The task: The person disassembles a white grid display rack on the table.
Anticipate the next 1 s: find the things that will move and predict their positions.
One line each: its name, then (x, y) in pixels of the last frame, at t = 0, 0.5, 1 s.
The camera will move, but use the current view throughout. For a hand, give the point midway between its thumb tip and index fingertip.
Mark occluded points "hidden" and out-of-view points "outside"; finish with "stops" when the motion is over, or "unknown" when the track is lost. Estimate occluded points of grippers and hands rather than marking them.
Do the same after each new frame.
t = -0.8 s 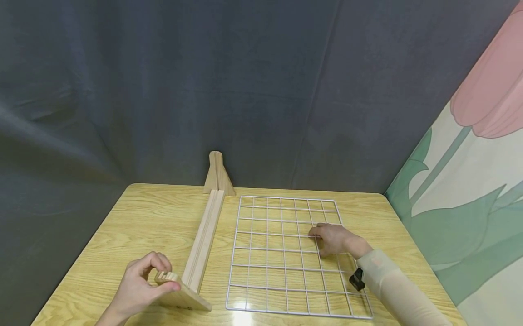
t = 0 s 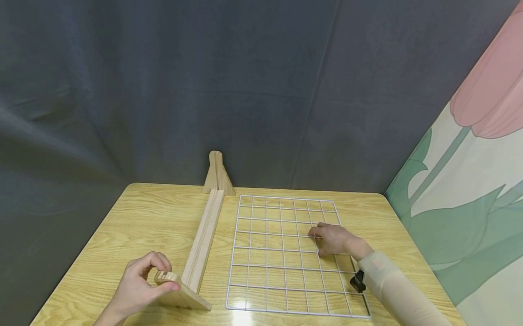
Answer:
left hand: (180, 283) (180, 276) (177, 246)
right hand: (319, 247) (324, 242) (340, 230)

